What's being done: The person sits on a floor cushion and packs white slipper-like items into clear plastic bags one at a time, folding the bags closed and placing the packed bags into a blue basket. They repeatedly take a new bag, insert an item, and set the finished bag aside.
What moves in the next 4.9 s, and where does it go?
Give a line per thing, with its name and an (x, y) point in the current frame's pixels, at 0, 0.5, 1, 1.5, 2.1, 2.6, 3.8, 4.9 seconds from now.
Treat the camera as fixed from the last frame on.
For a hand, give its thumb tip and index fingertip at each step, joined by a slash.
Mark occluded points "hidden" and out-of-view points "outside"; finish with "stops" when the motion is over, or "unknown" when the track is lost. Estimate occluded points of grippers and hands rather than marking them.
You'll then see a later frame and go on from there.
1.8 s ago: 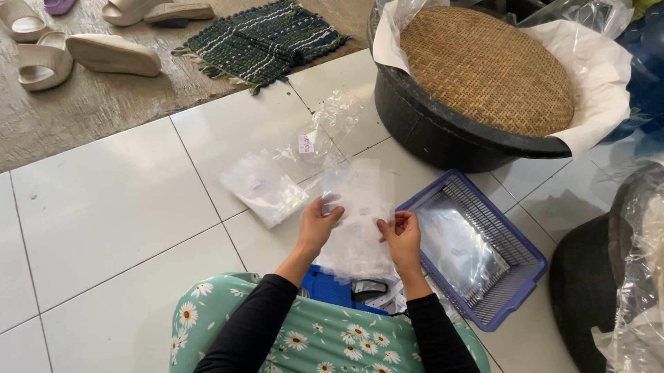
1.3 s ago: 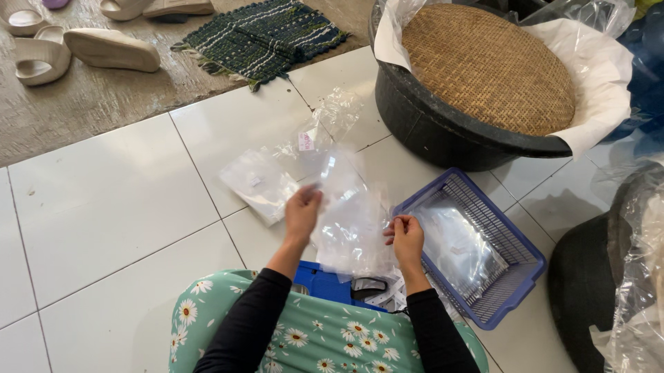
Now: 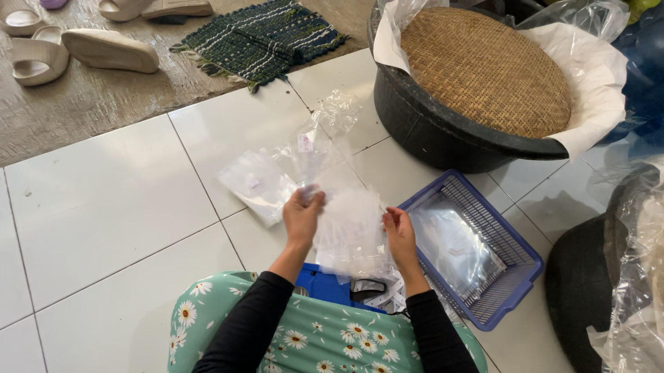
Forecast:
stack of clear plastic bags: (350, 233) (350, 233) (350, 233) (350, 233) (350, 233) (357, 229) (370, 188) (364, 213)
thin bunch of clear plastic bags: (314, 166) (358, 206) (351, 203) (339, 193) (356, 202) hidden hidden hidden
left hand: (322, 192)/(318, 186) (327, 199)/(332, 190) (324, 194)/(327, 192) (319, 196)/(314, 180) (327, 198)/(329, 191) (346, 226)/(322, 209) (349, 218)/(339, 203) (342, 226)/(329, 202)
right hand: (385, 219)/(387, 210) (389, 222)/(387, 219) (382, 223)/(378, 219) (392, 225)/(392, 220) (381, 225)/(385, 216) (389, 228)/(391, 234) (372, 225)/(382, 206) (357, 228)/(359, 220)

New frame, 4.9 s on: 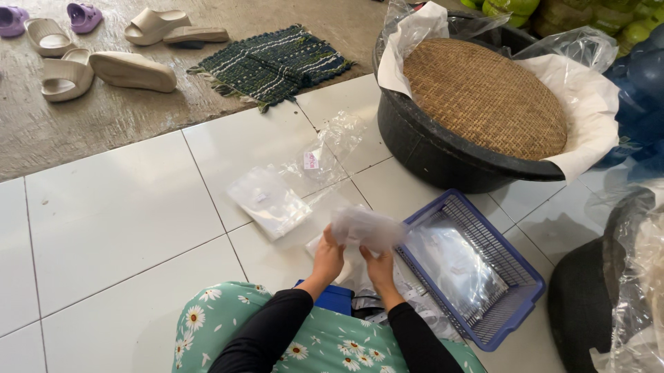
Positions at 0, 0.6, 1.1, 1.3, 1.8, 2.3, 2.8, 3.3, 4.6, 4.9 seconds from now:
stack of clear plastic bags: (366, 230) (358, 248) (365, 220) (362, 231) (370, 228) (362, 231) (362, 230) (366, 240) (349, 244) (351, 247)
left hand: (344, 242)/(332, 218) (336, 243)/(333, 222) (358, 254)/(341, 235) (358, 261)/(337, 243) (346, 237)/(338, 216) (352, 236)/(334, 210) (357, 238)/(332, 210) (348, 231)/(342, 213) (340, 232)/(316, 212) (344, 226)/(332, 199)
right hand: (359, 245)/(362, 238) (362, 246)/(363, 237) (373, 247)/(369, 238) (362, 257)/(368, 242) (368, 244)/(378, 230) (357, 244)/(362, 231) (358, 245)/(368, 228) (367, 236)/(370, 228) (366, 216)/(392, 207) (369, 219)/(388, 203)

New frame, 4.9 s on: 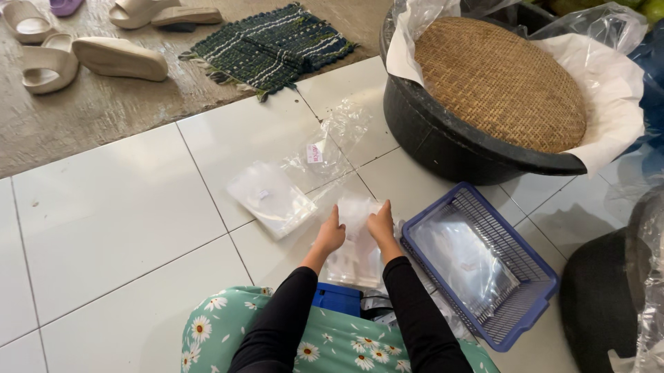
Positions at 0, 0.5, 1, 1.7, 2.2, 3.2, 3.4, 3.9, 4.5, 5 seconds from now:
stack of clear plastic bags: (356, 240) (357, 241) (356, 243) (354, 240) (356, 241) (362, 241) (365, 229) (382, 222) stops
left hand: (348, 218)/(336, 191) (360, 271)/(378, 234) (365, 268)/(382, 245) (369, 270)/(381, 251) (360, 288)/(375, 240) (365, 245)/(350, 241) (362, 225)/(363, 224) (363, 222)/(352, 204) (362, 230)/(350, 207) (361, 217)/(356, 204)
right hand: (374, 210)/(393, 194) (363, 206)/(356, 194) (360, 211)/(355, 201) (363, 210)/(351, 201) (364, 205)/(358, 189) (373, 249)/(372, 236) (379, 242)/(376, 230) (381, 228)/(388, 219) (380, 236)/(387, 227) (375, 234)/(390, 220)

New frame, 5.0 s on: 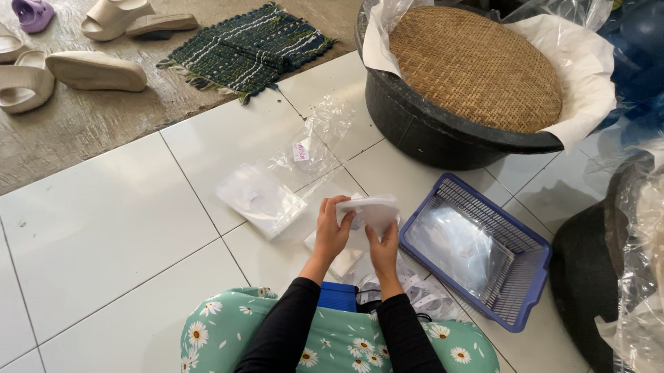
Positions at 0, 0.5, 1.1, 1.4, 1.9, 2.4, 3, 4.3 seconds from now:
stack of clear plastic bags: (368, 213) (374, 219) (366, 228) (367, 212) (347, 234) stops
thin bunch of clear plastic bags: hidden hidden hidden hidden hidden (453, 241) (483, 223) (257, 187)
left hand: (352, 211)/(346, 198) (358, 225)/(358, 210) (349, 224)/(342, 204) (349, 221)/(338, 200) (334, 238)/(315, 221) (341, 227)/(319, 204) (346, 226)/(331, 202) (271, 200)/(263, 193)
right hand: (367, 227)/(382, 212) (371, 227)/(378, 217) (369, 228)/(370, 221) (363, 230)/(373, 215) (353, 244)/(366, 231) (426, 241)/(459, 254) (468, 232)/(462, 224) (357, 243)/(361, 242)

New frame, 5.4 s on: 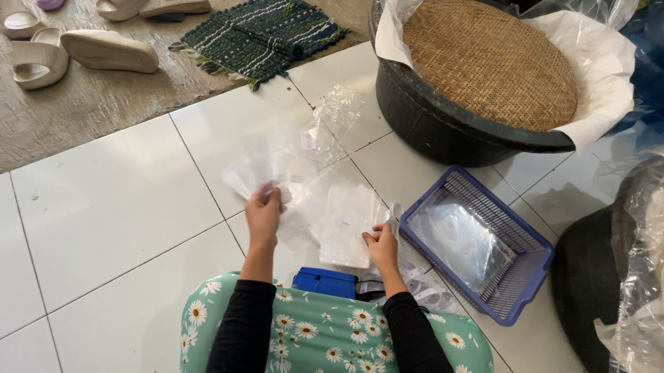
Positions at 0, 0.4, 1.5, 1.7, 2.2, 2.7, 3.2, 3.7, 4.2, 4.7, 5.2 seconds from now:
thin bunch of clear plastic bags: (278, 168) (323, 186) (275, 162) (313, 188) (348, 215) (317, 189) (346, 211) (346, 212) (349, 223) hidden hidden
left hand: (278, 189)/(277, 182) (312, 203)/(311, 195) (275, 187)/(276, 180) (309, 198)/(310, 193) (331, 207)/(337, 204) (294, 191)/(295, 183) (289, 188)/(297, 186) (328, 197)/(320, 194) (342, 218)/(324, 200) (366, 185)/(358, 180) (369, 189)/(357, 167)
right hand: (364, 233)/(374, 228) (365, 236)/(374, 220) (367, 232)/(370, 226) (372, 217)/(375, 214) (368, 221)/(365, 219) (372, 217)/(376, 212) (374, 221)/(369, 221) (370, 218)/(372, 221) (362, 221)/(376, 217) (360, 287)/(358, 288) (364, 283)/(361, 281)

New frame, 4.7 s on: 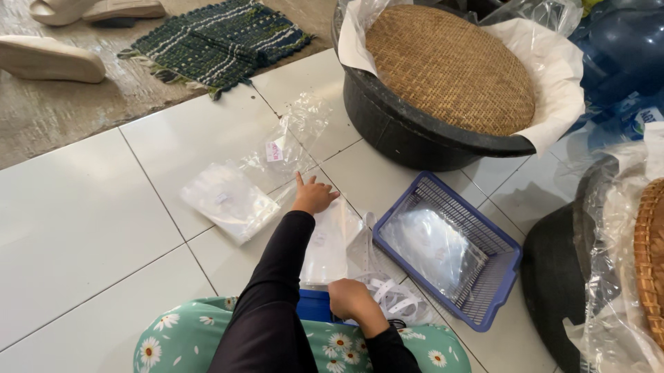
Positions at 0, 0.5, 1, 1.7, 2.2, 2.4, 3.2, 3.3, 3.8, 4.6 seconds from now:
clear plastic bag: hidden hidden (424, 238) (424, 238) (419, 240) (437, 214) (323, 229) (323, 231) (321, 232) hidden
left hand: (339, 192)/(331, 188) (342, 197)/(329, 175) (336, 246)/(332, 223) (331, 251)/(330, 235) (331, 252)/(331, 240) (333, 246)/(327, 228) (305, 238)/(297, 230) (305, 238)/(292, 224) (312, 232)/(293, 219) (303, 229)/(291, 217)
right hand: (337, 299)/(335, 299) (342, 294)/(338, 292) (418, 264)/(467, 253) (414, 261)/(447, 235) (438, 256)/(450, 252) (450, 230)/(455, 227) (348, 231)/(354, 230) (345, 233)/(352, 227) (334, 236)/(347, 221) (416, 258)/(431, 260)

